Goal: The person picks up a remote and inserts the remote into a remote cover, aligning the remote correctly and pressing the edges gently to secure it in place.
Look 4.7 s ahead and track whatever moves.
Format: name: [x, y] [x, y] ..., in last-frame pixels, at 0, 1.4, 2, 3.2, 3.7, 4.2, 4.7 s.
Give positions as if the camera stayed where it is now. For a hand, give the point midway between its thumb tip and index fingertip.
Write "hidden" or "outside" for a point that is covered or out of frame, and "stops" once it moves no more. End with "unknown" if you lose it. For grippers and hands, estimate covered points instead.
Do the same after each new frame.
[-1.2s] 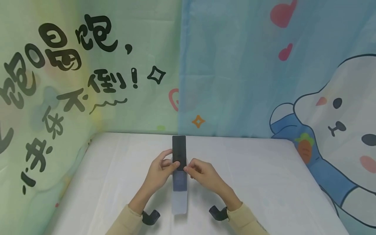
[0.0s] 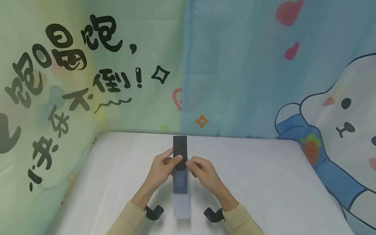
black remote control: [180, 164] [183, 169] [188, 167] [190, 172] [184, 173] [178, 169] [177, 169]
translucent remote cover: [181, 193] [181, 193] [185, 193] [190, 194] [185, 194] [180, 190] [177, 190]
left hand: [194, 149] [198, 157] [195, 166] [195, 163] [195, 155] [191, 151] [189, 147]
right hand: [200, 164] [199, 148] [204, 142] [201, 145] [200, 145] [199, 170] [198, 169]

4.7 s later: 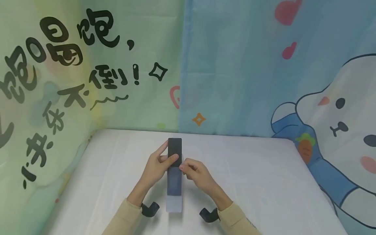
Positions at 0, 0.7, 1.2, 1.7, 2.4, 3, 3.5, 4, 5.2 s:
black remote control: [175, 166] [175, 166] [176, 164] [180, 170] [186, 167] [186, 167] [186, 169] [184, 170] [182, 168]
translucent remote cover: [175, 188] [174, 186] [179, 184] [179, 191] [185, 186] [186, 187] [187, 189] [183, 189] [181, 185]
left hand: [187, 145] [188, 143] [182, 142] [188, 147] [192, 164] [191, 165] [190, 164] [188, 157] [193, 150]
right hand: [196, 167] [196, 157] [195, 160] [198, 145] [199, 141] [198, 141] [195, 144] [193, 144] [200, 143]

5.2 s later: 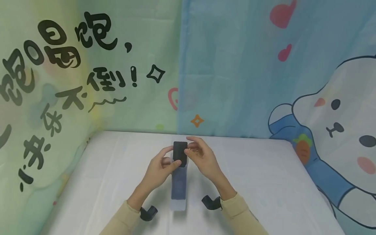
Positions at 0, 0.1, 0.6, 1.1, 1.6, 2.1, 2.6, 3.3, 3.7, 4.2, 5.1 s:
black remote control: [180, 170] [178, 168] [175, 169] [173, 171] [172, 172] [177, 172] [176, 171] [171, 170] [169, 173] [173, 171] [170, 172]
translucent remote cover: [179, 187] [179, 185] [177, 186] [173, 188] [171, 189] [176, 189] [176, 188] [173, 187] [168, 190] [175, 187] [168, 188]
left hand: [190, 151] [189, 150] [186, 148] [187, 148] [188, 147] [192, 148] [192, 147] [183, 144] [187, 145] [188, 144] [180, 140]
right hand: [198, 144] [199, 149] [195, 165] [195, 168] [194, 167] [198, 159] [198, 155] [191, 167] [191, 170] [194, 161] [189, 156]

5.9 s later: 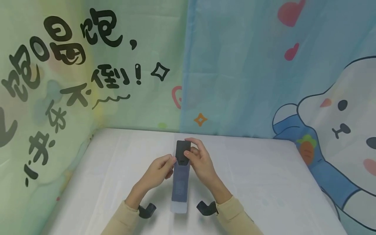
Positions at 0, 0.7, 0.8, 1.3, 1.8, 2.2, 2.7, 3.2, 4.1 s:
left hand: [187, 161] [188, 162] [188, 161] [186, 156] [188, 156] [195, 156] [197, 150] [191, 147] [198, 149]
right hand: [197, 143] [194, 147] [194, 148] [193, 150] [194, 150] [199, 147] [199, 145] [197, 165] [202, 158]

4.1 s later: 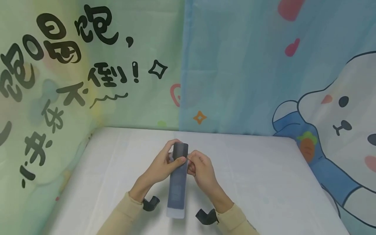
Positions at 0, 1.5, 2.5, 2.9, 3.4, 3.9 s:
black remote control: [178, 175] [179, 168] [182, 177] [188, 179] [186, 180] [186, 176]
translucent remote cover: [177, 188] [180, 182] [183, 191] [190, 192] [188, 193] [187, 188]
left hand: [197, 148] [185, 159] [188, 165] [190, 164] [186, 154] [191, 158]
right hand: [201, 157] [193, 163] [194, 148] [195, 147] [192, 148] [195, 146]

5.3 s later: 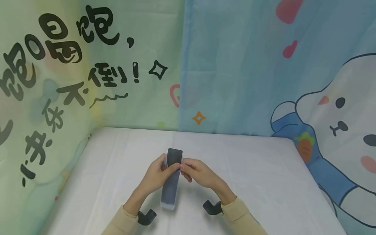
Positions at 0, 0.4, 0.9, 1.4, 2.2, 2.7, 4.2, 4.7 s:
black remote control: [172, 176] [173, 181] [173, 184] [175, 183] [177, 182] [178, 180] [181, 178] [184, 175]
translucent remote cover: [170, 185] [170, 189] [170, 192] [172, 190] [175, 188] [176, 186] [180, 184] [183, 183]
left hand: [191, 159] [193, 165] [195, 167] [197, 169] [197, 167] [196, 167] [199, 164] [192, 165]
right hand: [195, 167] [198, 168] [199, 167] [200, 168] [204, 163] [208, 157] [197, 157] [198, 154]

